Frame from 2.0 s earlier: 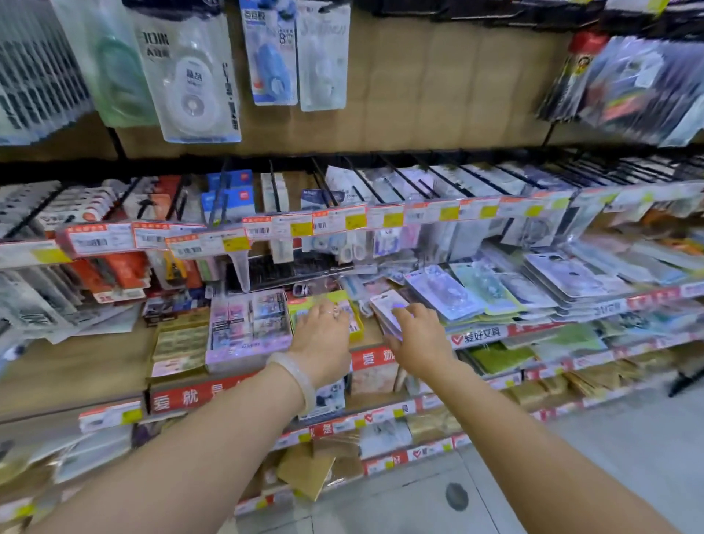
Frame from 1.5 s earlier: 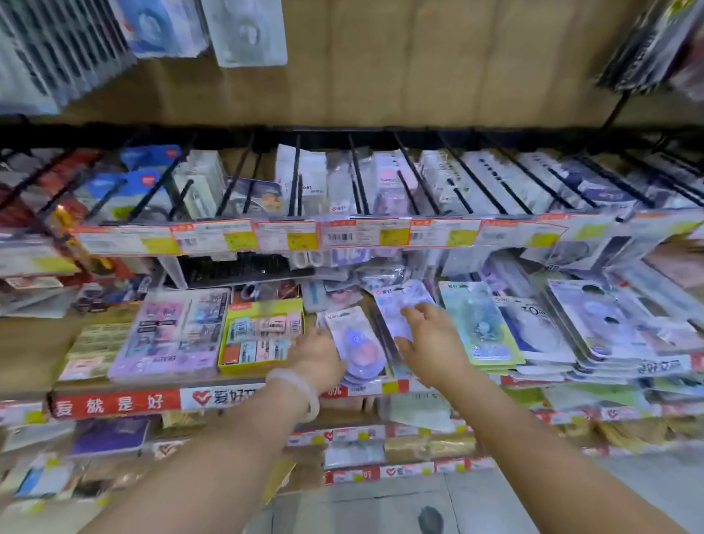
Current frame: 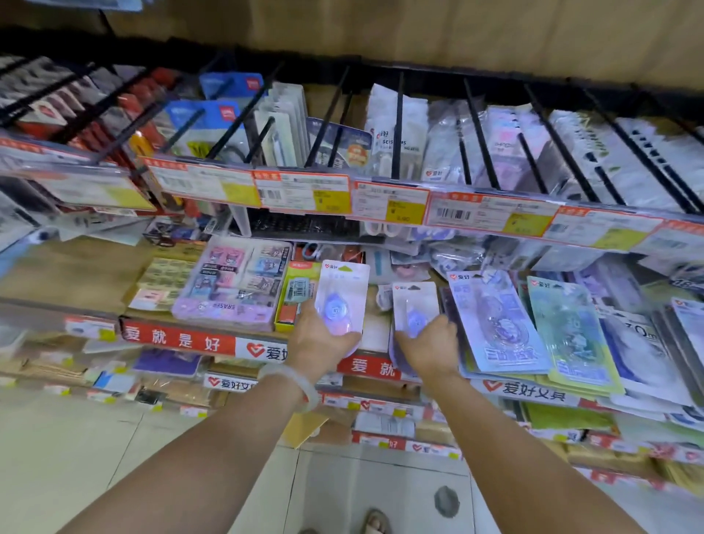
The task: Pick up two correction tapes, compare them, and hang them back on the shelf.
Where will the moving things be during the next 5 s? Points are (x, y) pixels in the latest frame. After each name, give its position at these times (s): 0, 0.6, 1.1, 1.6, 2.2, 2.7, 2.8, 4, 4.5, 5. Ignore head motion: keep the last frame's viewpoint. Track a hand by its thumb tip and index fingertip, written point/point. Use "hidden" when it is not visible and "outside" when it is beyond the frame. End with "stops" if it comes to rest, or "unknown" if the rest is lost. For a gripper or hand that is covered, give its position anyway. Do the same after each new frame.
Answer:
small purple-pink correction tape pack: (341, 299) (329, 299) (358, 337) (406, 139) outside outside outside outside outside outside
small purple-pink correction tape pack: (416, 314) (390, 320) (475, 389) (625, 176) outside outside outside outside hidden hidden
left hand: (358, 332)/(324, 307) (343, 348)/(304, 304) (406, 411)/(317, 334) (481, 265)/(348, 135) (460, 3)/outside outside outside (558, 8)/outside outside outside
right hand: (396, 333)/(430, 328) (364, 344)/(394, 334) (415, 410)/(464, 368) (504, 267)/(574, 193) outside outside outside outside outside outside

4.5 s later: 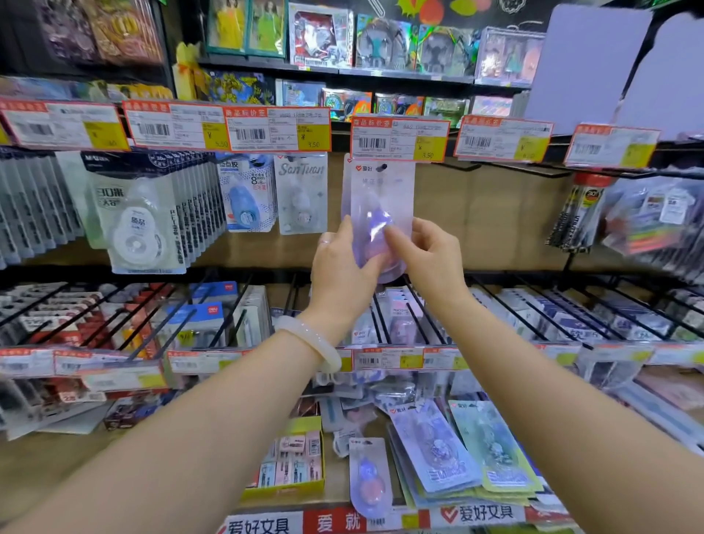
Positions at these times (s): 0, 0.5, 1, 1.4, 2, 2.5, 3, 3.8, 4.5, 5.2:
small purple-pink correction tape pack: (382, 218) (366, 210) (359, 204) (362, 198) stops
small purple-pink correction tape pack: (370, 477) (370, 477) (370, 477) (370, 477) (370, 477) (370, 477) (364, 468) (330, 455) (326, 494) (325, 393)
large purple correction tape pack: (432, 445) (432, 445) (432, 445) (432, 445) (432, 445) (432, 445) (424, 439) (425, 438) (406, 499) (433, 428)
left hand: (385, 249)/(352, 212) (365, 234)/(344, 211) (364, 240)/(331, 210) (357, 287)/(348, 254) (357, 448)/(366, 413) (361, 498)/(357, 482) (387, 485)/(368, 489) (356, 485)/(321, 463) outside/(314, 522) (350, 466)/(302, 405)
right hand: (386, 227)/(385, 233) (376, 208)/(392, 209) (371, 226)/(389, 216) (371, 271)/(375, 249) (396, 440)/(397, 422) (417, 458)/(434, 429) (416, 453)/(438, 423) (418, 452)/(441, 423) (398, 519)/(428, 475) (415, 467)/(466, 399)

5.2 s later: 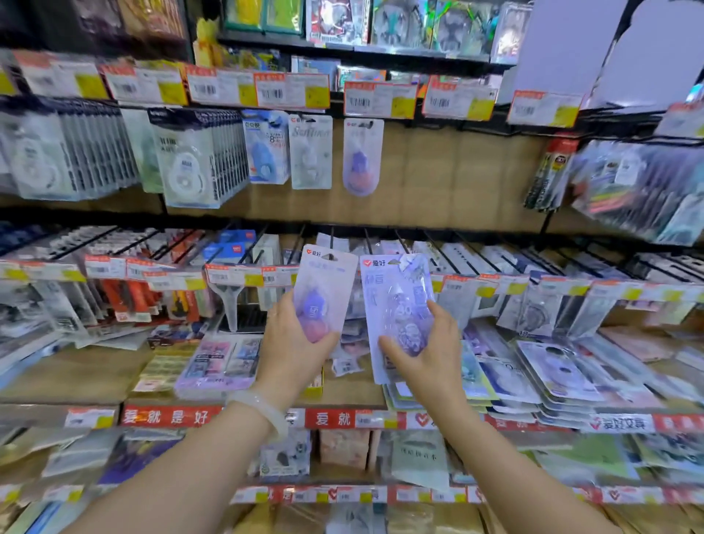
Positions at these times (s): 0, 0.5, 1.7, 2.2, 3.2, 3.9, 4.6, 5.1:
small purple-pink correction tape pack: (322, 293) (358, 211) (361, 162) stops
large purple correction tape pack: (398, 315) (437, 216) (422, 189) (422, 188) (444, 170) (435, 172) (423, 166) (418, 184)
left hand: (336, 332)/(305, 294) (376, 243)/(344, 210) (378, 185)/(334, 157) (400, 220)/(400, 229) (414, 188)/(414, 190) (409, 187)/(411, 188) (403, 216)/(385, 209) (403, 261)/(399, 244)
right hand: (382, 337)/(424, 298) (410, 251)/(451, 217) (400, 221)/(435, 192) (397, 229)/(436, 200) (441, 188)/(467, 162) (439, 190)/(452, 165) (423, 206)/(438, 180) (424, 267)/(423, 251)

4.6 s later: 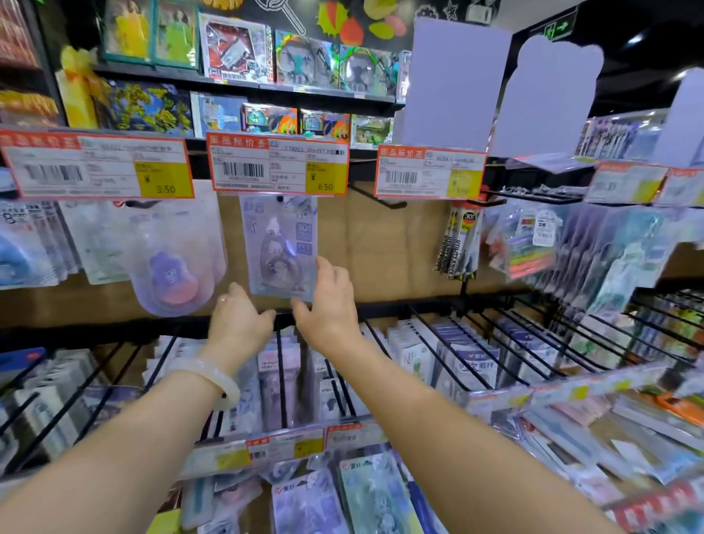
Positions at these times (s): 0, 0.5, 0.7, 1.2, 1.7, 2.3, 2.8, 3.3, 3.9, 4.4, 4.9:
large purple correction tape pack: (280, 244) (275, 269) stops
large purple correction tape pack: (308, 504) (308, 504) (308, 504) (308, 504) (313, 527) (296, 526) outside outside outside outside outside
left hand: (271, 311)/(244, 300) (248, 419)/(246, 381) (249, 492)/(252, 454) outside outside/(283, 533) outside outside outside outside outside outside
right hand: (296, 297)/(315, 255) (288, 418)/(291, 381) (291, 503)/(290, 487) outside outside/(350, 508) (353, 512)/(346, 494) outside/(321, 523) outside outside/(315, 500) outside outside

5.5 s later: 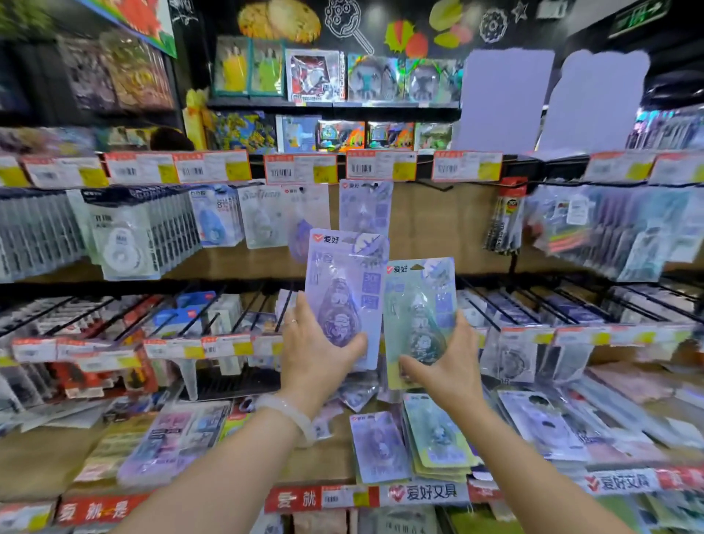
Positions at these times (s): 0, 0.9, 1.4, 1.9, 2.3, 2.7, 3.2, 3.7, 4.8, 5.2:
large purple correction tape pack: (344, 298) (378, 236) (376, 230) (378, 237) (374, 231) (372, 225) (359, 217) hidden hidden hidden
large green correction tape pack: (421, 320) (431, 287) (422, 273) (416, 267) (422, 269) (439, 262) (395, 261) (376, 241) (367, 228) (366, 228)
left hand: (364, 330)/(298, 285) (392, 260)/(330, 227) (392, 256)/(330, 225) (390, 261)/(331, 227) (391, 252)/(333, 227) (389, 243)/(334, 227) (376, 267)/(377, 273) (347, 261)/(347, 247) (346, 242)/(351, 234) (357, 272)/(330, 249)
right hand: (399, 356)/(455, 301) (417, 315)/(459, 268) (409, 300)/(449, 254) (401, 297)/(438, 251) (410, 297)/(447, 252) (428, 288)/(467, 246) (380, 290)/(426, 246) (370, 265)/(405, 233) (370, 242)/(395, 217) (381, 262)/(402, 232)

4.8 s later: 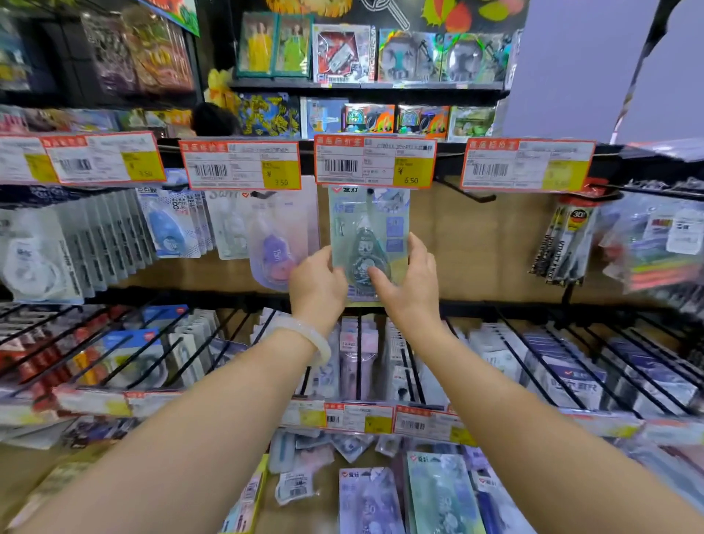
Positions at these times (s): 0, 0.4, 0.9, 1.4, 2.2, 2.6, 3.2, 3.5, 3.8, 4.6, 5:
large purple correction tape pack: (371, 502) (371, 502) (371, 502) (371, 502) (375, 511) (357, 516) (275, 521) (264, 530) (264, 529) outside (271, 410)
large green correction tape pack: hidden hidden hidden hidden hidden hidden (364, 513) (348, 525) outside outside (384, 446)
left hand: (337, 263)/(345, 251) (350, 305)/(316, 270) (333, 404)/(333, 363) outside (403, 532)/(351, 496) (372, 526)/(331, 482) outside/(239, 518) outside/(235, 528) outside/(233, 531) outside/(224, 514) (290, 477)/(211, 401)
right hand: (370, 266)/(408, 230) (384, 293)/(417, 251) (368, 411)/(371, 369) outside (435, 517)/(438, 487) (421, 507)/(423, 486) outside/(375, 515) outside/(366, 517) outside/(362, 524) outside (346, 484)/(434, 417)

